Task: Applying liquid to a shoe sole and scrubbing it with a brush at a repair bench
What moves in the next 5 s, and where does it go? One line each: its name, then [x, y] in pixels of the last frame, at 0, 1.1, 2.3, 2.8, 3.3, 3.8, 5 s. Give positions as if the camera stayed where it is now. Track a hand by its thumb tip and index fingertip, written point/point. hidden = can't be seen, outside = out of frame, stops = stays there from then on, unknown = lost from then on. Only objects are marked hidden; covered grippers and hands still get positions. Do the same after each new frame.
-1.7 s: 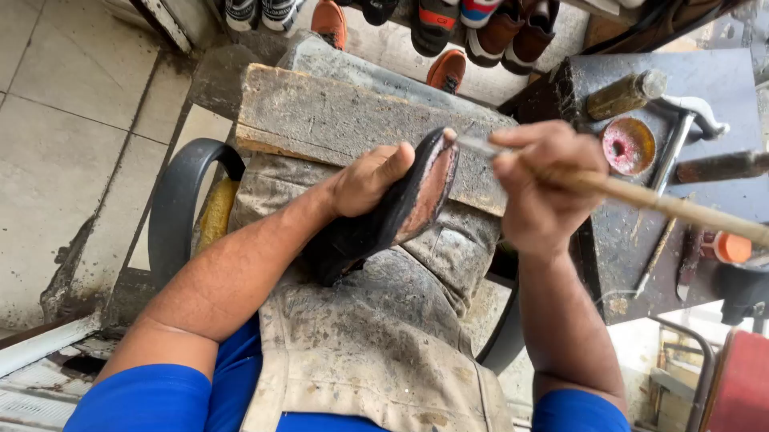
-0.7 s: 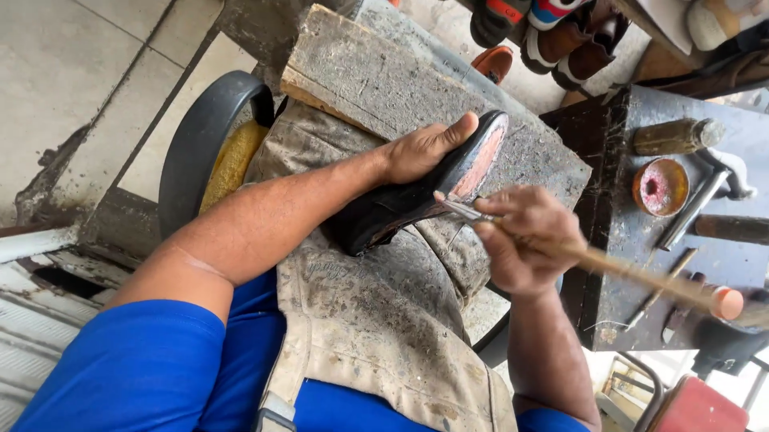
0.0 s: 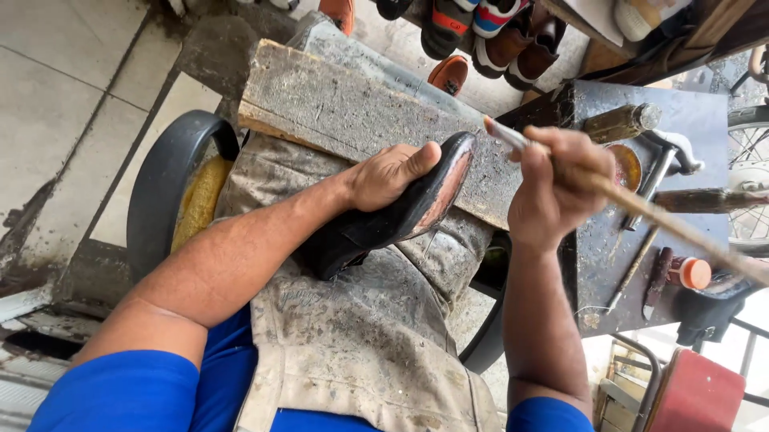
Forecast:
black ankle boot with buckle: [390, 210] [324, 134] outside outside [724, 180] stops
long wooden-handled paintbrush: [625, 200] [557, 222] outside outside outside outside [612, 139]
worn wooden board: [384, 130] [384, 130] [384, 130] [384, 130] [384, 130] [384, 130] [400, 125]
left hand: [434, 146]/[419, 192] [322, 131]/[338, 108] [395, 211]/[430, 155] [377, 169]/[397, 116] [357, 157]/[373, 105] [361, 156]/[376, 100] [386, 56]/[381, 32]
right hand: [535, 147]/[556, 153] [463, 248]/[476, 246] outside outside [730, 203]/[734, 218] outside [500, 122]/[507, 128]

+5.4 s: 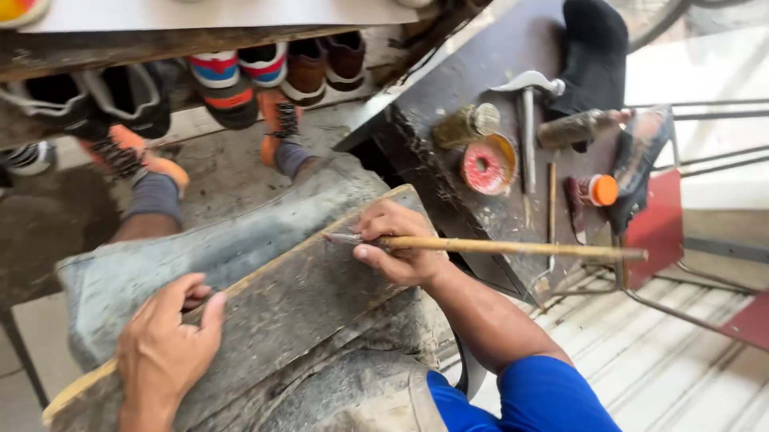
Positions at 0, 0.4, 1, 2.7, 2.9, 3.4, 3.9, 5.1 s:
long wooden-handled paintbrush: [487, 246] [549, 269] [556, 132] [513, 217] [437, 309] [399, 305] [452, 327] [516, 323]
small white jar with red label: [583, 190] [583, 190] [583, 190] [512, 306] [476, 319] [464, 294] [471, 279] [514, 203]
orange jar lid: [603, 190] [603, 190] [603, 190] [531, 303] [493, 325] [487, 302] [520, 287] [544, 241]
worn wooden board: [264, 324] [254, 340] [283, 296] stops
left hand: [214, 299]/[204, 281] [213, 305]/[195, 291] [238, 304]/[216, 287] [474, 381]/[470, 297] [512, 358]/[514, 324] [485, 330]/[478, 285] [488, 325]/[492, 286] [414, 47]/outside
right hand: [357, 250]/[364, 239] [398, 249]/[399, 242] [491, 209]/[518, 189] [553, 352]/[567, 306] [525, 371]/[518, 328] [505, 350]/[511, 308] [530, 336]/[541, 309] [492, 353]/[501, 349]

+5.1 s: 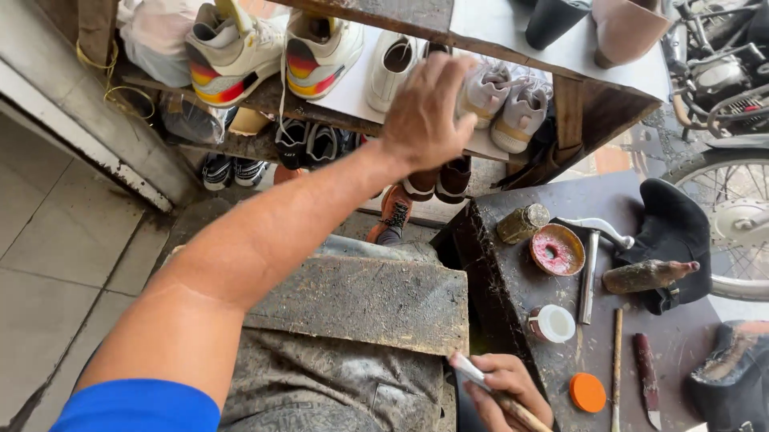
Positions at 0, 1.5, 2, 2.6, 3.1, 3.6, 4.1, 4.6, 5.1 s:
long wooden-handled paintbrush: [514, 408] [340, 396] [356, 398] stops
black heeled rubber sole: [555, 18] hidden hidden hidden hidden [276, 282] [275, 281] [280, 281] [283, 285]
dark wooden drawer: [481, 300] [481, 300] [481, 300] [500, 321] [493, 320] [477, 336] [465, 311] [478, 325] [466, 325]
right hand: [471, 389]/[480, 382] outside/[404, 424] [484, 393]/[490, 375] [484, 398]/[479, 373] [499, 424]/[475, 401] [514, 395]/[513, 371] [481, 353]/[474, 339] [491, 354]/[485, 332] [465, 273]/[498, 261]

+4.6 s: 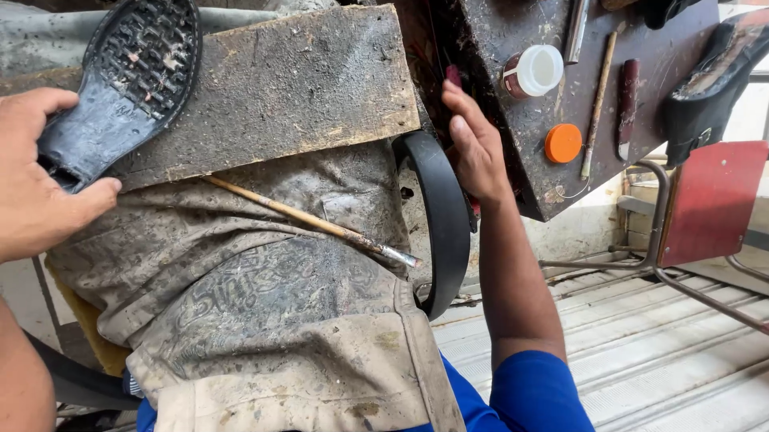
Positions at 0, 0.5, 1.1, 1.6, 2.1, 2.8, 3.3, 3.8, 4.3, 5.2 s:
black heeled rubber sole: [114, 108] [119, 113] [125, 125] [110, 123] [102, 165] [89, 197] [102, 186] [119, 215] outside hidden
wooden scrub brush: hidden hidden hidden hidden [434, 83] [20, 174] outside [102, 135] [236, 131] [377, 108]
dark wooden drawer: [435, 84] [417, 94] stops
left hand: [111, 183]/[70, 98] [119, 194]/[75, 105] [119, 210]/[83, 124] [104, 212]/[68, 121] [104, 265]/[50, 165] [129, 264]/[43, 238] [142, 232]/[49, 164] [152, 253]/[118, 203] unknown
right hand: [455, 121]/[444, 95] [405, 17]/outside [420, 6]/outside [452, 83]/[440, 46] [430, 92]/[420, 66] [62, 146]/[60, 104] [202, 25]/outside [115, 179]/[115, 136] [221, 185]/[244, 165] [338, 143]/[375, 133]

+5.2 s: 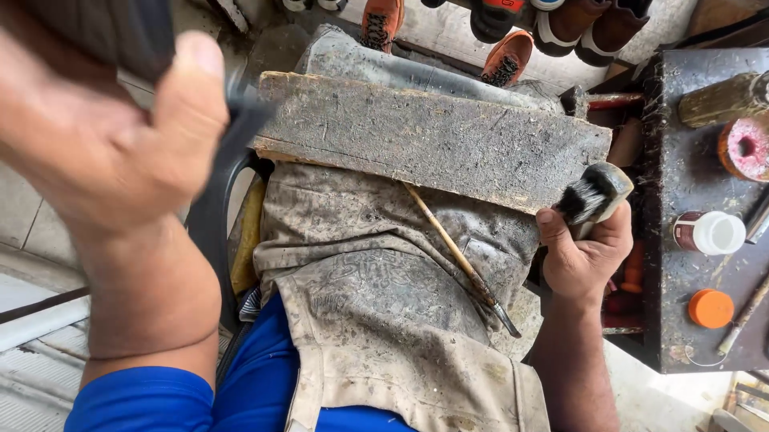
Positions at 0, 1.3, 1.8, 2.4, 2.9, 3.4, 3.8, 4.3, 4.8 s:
black heeled rubber sole: hidden [609, 223] [437, 273] [122, 88] [387, 198] [364, 208] [365, 199] [362, 185] [385, 148]
wooden scrub brush: [592, 200] [684, 295] [479, 184] [652, 199] [503, 161] [532, 81] [412, 143] [490, 91] [312, 257]
right hand: [544, 210]/[578, 216] [519, 212]/[556, 223] [431, 248]/[453, 233] [562, 213]/[586, 226] [429, 216]/[461, 152] [505, 115]/[497, 115] [442, 177]/[436, 135] [463, 168]/[466, 155] [360, 260]/[358, 250]

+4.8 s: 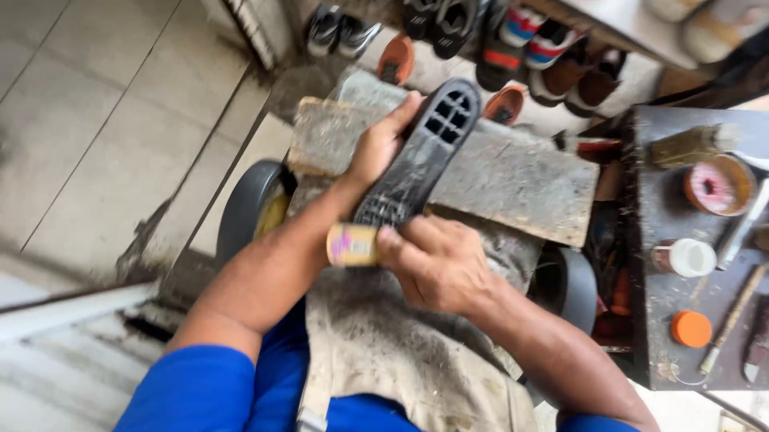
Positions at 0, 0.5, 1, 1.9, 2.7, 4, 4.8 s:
black heeled rubber sole: [418, 162] [411, 195] [390, 239] [411, 134] [390, 166] [423, 177] [441, 205]
wooden scrub brush: [358, 245] [362, 283] [437, 220] [438, 181] [425, 177] [493, 96] [533, 155]
left hand: [429, 105]/[438, 107] [418, 140]/[437, 149] [380, 220]/[407, 188] [372, 111]/[429, 97] [371, 96]/[427, 118] [413, 82]/[479, 145] [448, 132]/[492, 187]
right hand: [400, 249]/[397, 242] [415, 265]/[423, 269] [454, 237]/[455, 214] [457, 206]/[465, 200] [437, 207]/[443, 212] [497, 153]/[481, 171] [528, 194]/[530, 198]

